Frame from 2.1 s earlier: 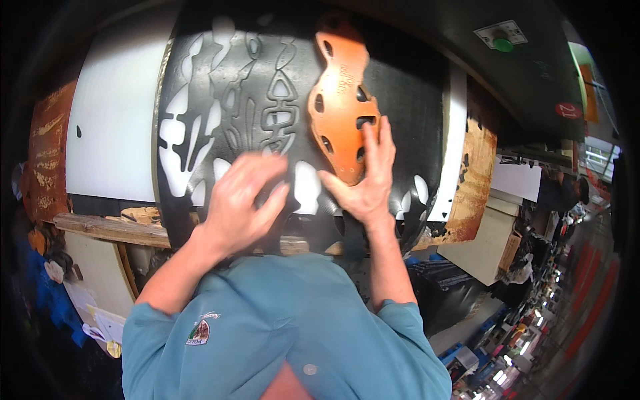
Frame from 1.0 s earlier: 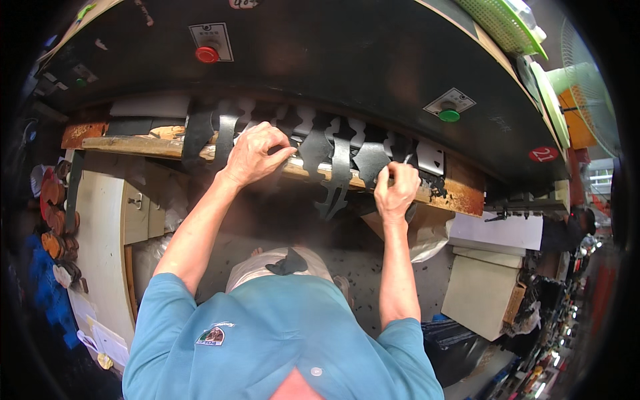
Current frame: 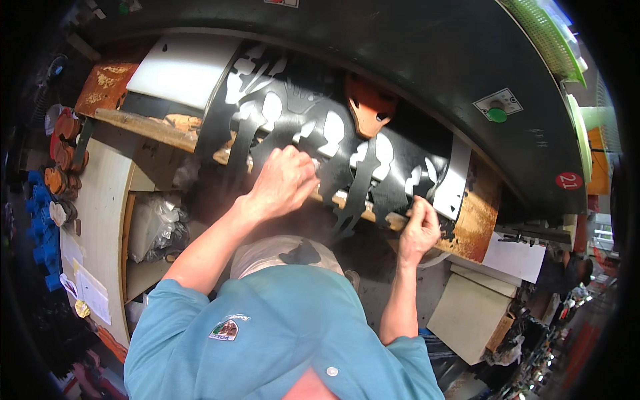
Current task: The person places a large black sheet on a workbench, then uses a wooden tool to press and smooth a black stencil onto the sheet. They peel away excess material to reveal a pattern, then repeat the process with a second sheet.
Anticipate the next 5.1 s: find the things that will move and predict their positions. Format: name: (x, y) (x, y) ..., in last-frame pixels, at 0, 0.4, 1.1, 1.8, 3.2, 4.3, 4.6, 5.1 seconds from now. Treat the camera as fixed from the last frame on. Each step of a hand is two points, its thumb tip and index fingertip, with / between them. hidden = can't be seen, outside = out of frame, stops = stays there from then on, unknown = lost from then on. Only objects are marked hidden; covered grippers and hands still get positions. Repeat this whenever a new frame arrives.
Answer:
orange wooden cutting die: (370, 100) (361, 80) (383, 86) (411, 110) hidden (410, 129) (395, 126) (410, 120)
black sheet with cutouts: (325, 140) (320, 123) (327, 111) (330, 128) (327, 154) (324, 145) (303, 132) (316, 128)
sliding table with white cutting board: (295, 135) (291, 117) (291, 117) (291, 117) (302, 150) (296, 139) (283, 127) (301, 126)
left hand: (314, 182)/(308, 179) (330, 110)/(341, 84) (353, 124)/(338, 128) (336, 125)/(342, 102) (316, 163)/(304, 165) (320, 176)/(312, 173) (320, 174)/(307, 172) (364, 150)/(370, 127)
right hand: (411, 198)/(411, 195) (338, 129)/(370, 96) (385, 118)/(395, 103) (385, 152)/(414, 130) (443, 167)/(443, 168) (398, 205)/(397, 206) (393, 155)/(421, 138) (401, 147)/(421, 126)

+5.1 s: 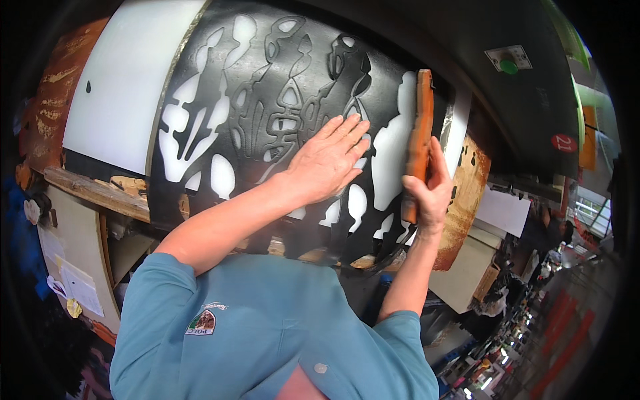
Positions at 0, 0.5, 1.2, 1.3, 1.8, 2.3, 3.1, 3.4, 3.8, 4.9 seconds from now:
orange wooden cutting die: (420, 142) (447, 150) (441, 193) (446, 187) (438, 197) stops
bunch of black cut-out pieces: hidden (429, 138) (393, 140) (393, 144) (397, 138) (384, 148) (373, 147) (332, 165) (335, 141) (280, 122)
left hand: (356, 169)/(366, 140) (421, 206)/(418, 177) (364, 172)/(370, 168) (365, 179)/(372, 170) (371, 185)/(382, 176) (355, 181)/(363, 170) (351, 193)/(345, 196) (303, 203)/(308, 194) (321, 201)/(324, 187) (256, 152)/(261, 140)
right hand: (404, 176)/(429, 137) (443, 177)/(438, 141) (421, 208)/(451, 192) (410, 207)/(443, 190) (387, 171)/(389, 157) (430, 146)/(421, 141) (439, 135)/(429, 140) (496, 149)/(504, 149) (325, 198)/(312, 153) (278, 145)/(274, 123)

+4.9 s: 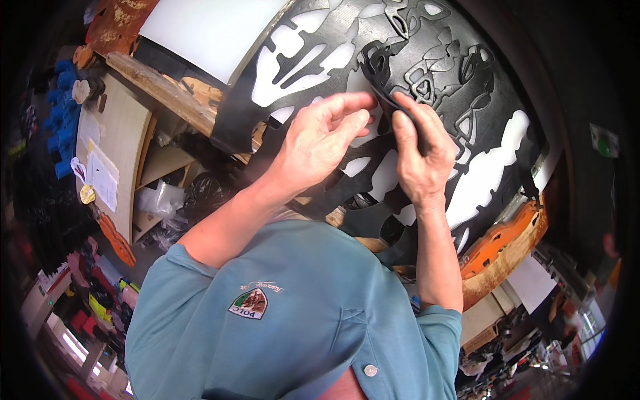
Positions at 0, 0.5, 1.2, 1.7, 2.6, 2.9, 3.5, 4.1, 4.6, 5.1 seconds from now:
bunch of black cut-out pieces: (400, 95) (406, 87) (406, 90) (408, 92) (499, 157) (466, 133) (446, 146) (450, 130) (455, 139) (453, 140)
left hand: (365, 112)/(369, 104) (392, 111)/(387, 80) (395, 118)/(385, 97) (359, 97)/(366, 89) (310, 94)/(307, 62) (391, 214)/(395, 174) (391, 177)/(391, 159) (437, 162)/(434, 150) (405, 130)/(412, 132) (428, 145)/(432, 136)
right hand: (388, 117)/(394, 93) (415, 109)/(415, 79) (422, 111)/(418, 90) (440, 108)/(434, 92) (467, 156)/(487, 133) (458, 169)/(471, 140) (405, 181)/(425, 149) (449, 171)/(463, 142) (462, 163)/(461, 139) (456, 156)/(460, 136)

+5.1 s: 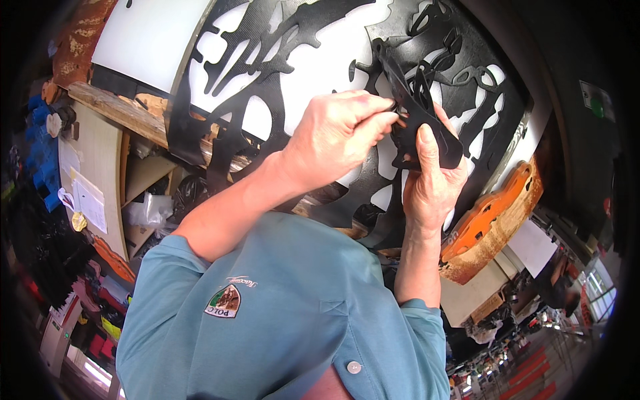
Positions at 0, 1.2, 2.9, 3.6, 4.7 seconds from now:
bunch of black cut-out pieces: (420, 108) (464, 137) hidden (78, 23) hidden
left hand: (389, 117)/(394, 107) (319, 130)/(327, 98) unknown
right hand: (424, 125)/(429, 103) (450, 192)/(460, 167) (433, 156)/(433, 147) (451, 164)/(456, 158) (94, 83)/(75, 73)

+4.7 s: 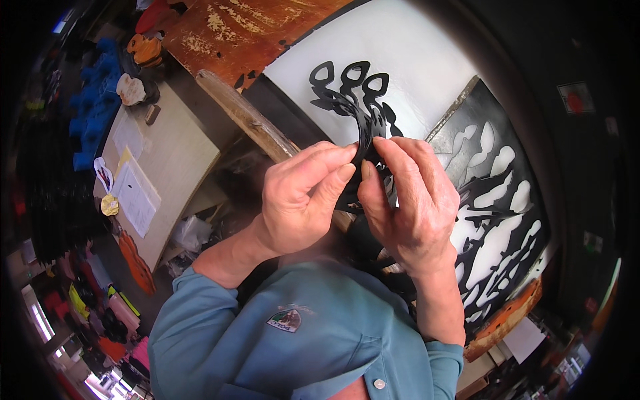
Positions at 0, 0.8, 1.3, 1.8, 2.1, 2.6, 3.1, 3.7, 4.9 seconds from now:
orange wooden cutting die: (505, 318) (505, 318) (505, 318) (511, 302) (510, 315) (511, 320) stops
black sheet with cutouts: (478, 225) (478, 225) (478, 225) (482, 248) (483, 251) (480, 249) (472, 249) (433, 249) (379, 255)
bunch of black cut-out pieces: (360, 120) outside (206, 24) (236, 13) stops
left hand: (350, 172)/(355, 151) outside (183, 38)/(177, 39) (413, 118)/(417, 90) (418, 119)/(417, 88) (392, 125)/(377, 126) (356, 141)/(354, 139) (295, 189)/(293, 197) (312, 198)/(312, 200)
right hand: (376, 161)/(384, 141) (437, 222)/(430, 227) (516, 321)/(510, 321) (481, 306)/(504, 313) (492, 323)/(506, 317) (497, 321)/(510, 324) (490, 267)/(511, 262) (530, 254)/(540, 247) (390, 327)/(394, 323)

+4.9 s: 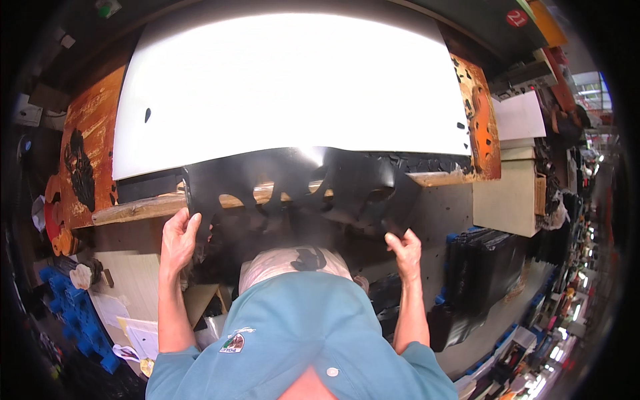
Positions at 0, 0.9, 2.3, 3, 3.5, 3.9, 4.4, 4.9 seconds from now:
black sheet with cutouts: (300, 195) (400, 252) (355, 313) (355, 313) (355, 313) (355, 313) hidden hidden
left hand: (201, 213)/(206, 214) (375, 266)/(378, 262) (401, 282)/(392, 278) (486, 265)/(481, 262) (465, 251)/(459, 250) (501, 253)/(503, 245) (499, 260)/(507, 249) (499, 264)/(504, 251)
right hand: (387, 231)/(389, 226) (436, 343)/(432, 340) (378, 361)/(374, 363) (427, 319)/(424, 317) (447, 310)/(444, 309) (493, 294)/(494, 294) (512, 268)/(515, 271) (518, 259)/(521, 262)

